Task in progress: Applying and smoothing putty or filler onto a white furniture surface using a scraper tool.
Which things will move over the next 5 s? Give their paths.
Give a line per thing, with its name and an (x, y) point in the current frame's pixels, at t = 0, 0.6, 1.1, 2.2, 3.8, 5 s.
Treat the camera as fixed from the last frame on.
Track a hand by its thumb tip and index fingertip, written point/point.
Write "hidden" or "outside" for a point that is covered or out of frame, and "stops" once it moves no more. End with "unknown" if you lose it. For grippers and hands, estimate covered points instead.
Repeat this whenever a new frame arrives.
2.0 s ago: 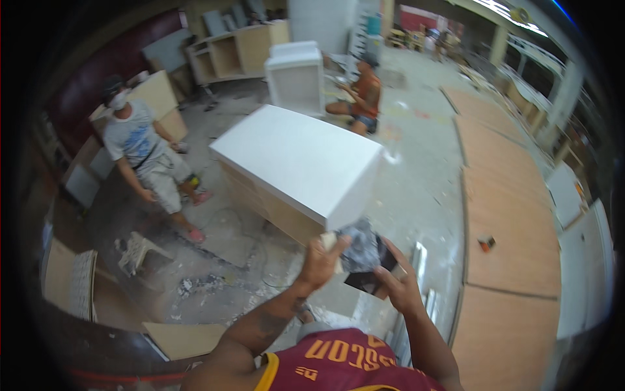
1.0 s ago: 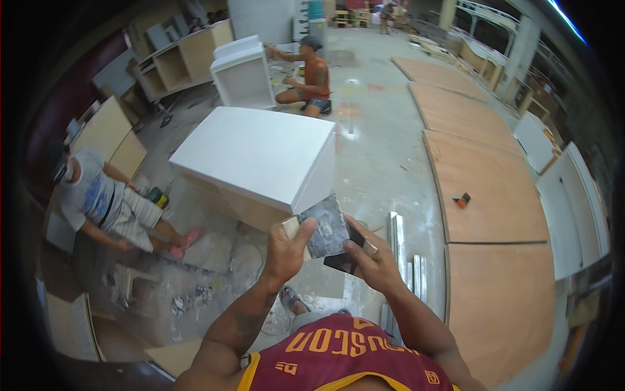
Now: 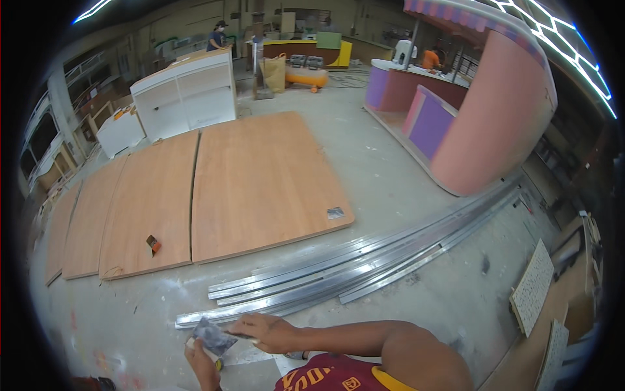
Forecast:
gray putty-stained scraper: (212, 338) (232, 350) (230, 360) (237, 365) (248, 273) (261, 268)
dark blue steel scraper: (239, 334) (251, 361) (248, 367) (237, 334) (308, 247) (303, 228)
left hand: (193, 335)/(195, 335) (217, 344)/(224, 345) (215, 355)/(225, 354) (225, 369)/(228, 364) (223, 268)/(236, 274) (254, 259)/(248, 264)
right hand: (254, 339)/(231, 324) (272, 363)/(251, 354) (272, 377)/(250, 364) (245, 338)/(227, 322) (321, 237)/(322, 231) (319, 216)/(299, 221)

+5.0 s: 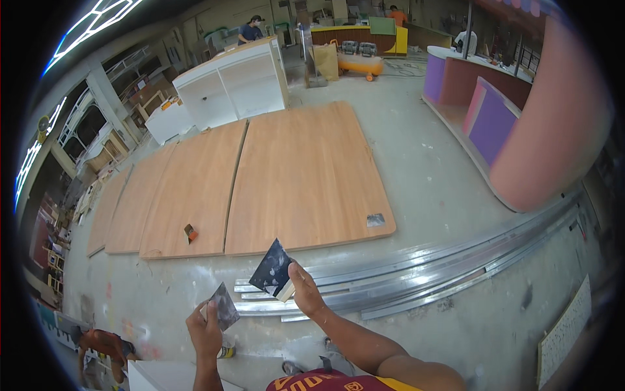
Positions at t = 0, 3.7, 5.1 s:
gray putty-stained scraper: (222, 308) hidden (173, 340)
dark blue steel scraper: (274, 272) hidden (203, 361)
right hand: (292, 262)/(276, 260) (607, 270)/(611, 229) (193, 368)/(197, 364)

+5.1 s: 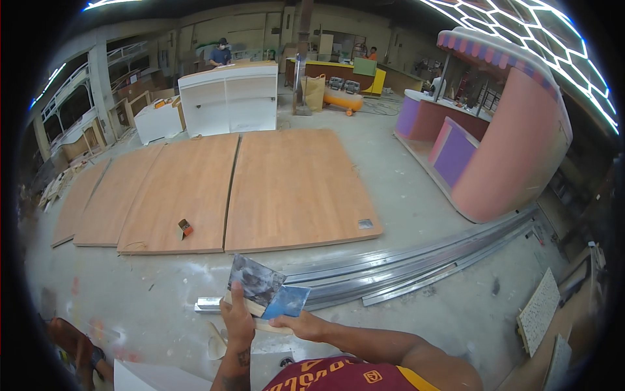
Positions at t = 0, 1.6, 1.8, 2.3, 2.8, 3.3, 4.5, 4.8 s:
gray putty-stained scraper: (254, 283) (318, 308) (343, 314) (339, 317) (332, 300) (242, 261) (243, 211) (244, 203)
dark blue steel scraper: (284, 307) (325, 334) (356, 340) (360, 338) (360, 322) (276, 268) (286, 186) (293, 185)
left hand: (232, 281)/(243, 285) (315, 302)/(313, 299) (330, 307)/(332, 311) (327, 314)/(330, 317) (314, 300)/(321, 308) (226, 265)/(239, 265) (231, 210)/(239, 207) (234, 204)/(243, 210)
right hand: (272, 318)/(268, 319) outside outside (461, 378)/(471, 369) (410, 335)/(411, 326) (286, 284)/(272, 283) (289, 188)/(288, 180) (298, 189)/(289, 176)

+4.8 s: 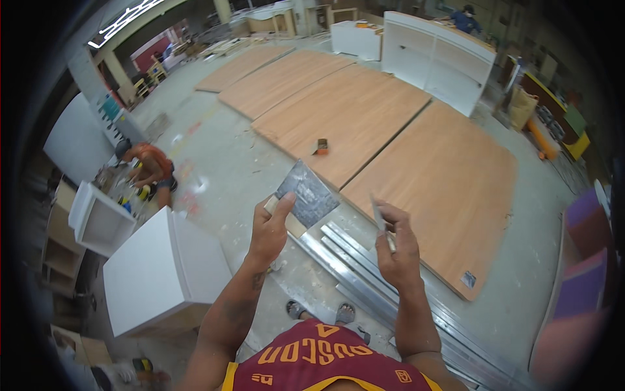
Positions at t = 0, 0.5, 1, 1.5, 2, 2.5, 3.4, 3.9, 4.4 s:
gray putty-stained scraper: (304, 197) (267, 193) (260, 188) (276, 175) (274, 194) (286, 208) (266, 175) (254, 166) (237, 163)
dark blue steel scraper: (381, 219) (273, 221) (265, 211) (278, 204) (283, 209) (285, 226) (270, 188) (246, 179) (229, 177)
left hand: (288, 191)/(297, 203) (251, 189)/(265, 203) (241, 183)/(254, 200) (254, 173)/(271, 190) (269, 193)/(277, 203) (273, 200)/(283, 220) (252, 161)/(268, 174) (244, 153)/(256, 171) (226, 159)/(239, 178)
right hand: (384, 227)/(384, 205) (295, 227)/(274, 208) (288, 220)/(268, 196) (297, 205)/(281, 179) (296, 205)/(284, 181) (297, 226)/(286, 206) (273, 196)/(270, 178) (254, 189)/(251, 171) (237, 178)/(231, 164)

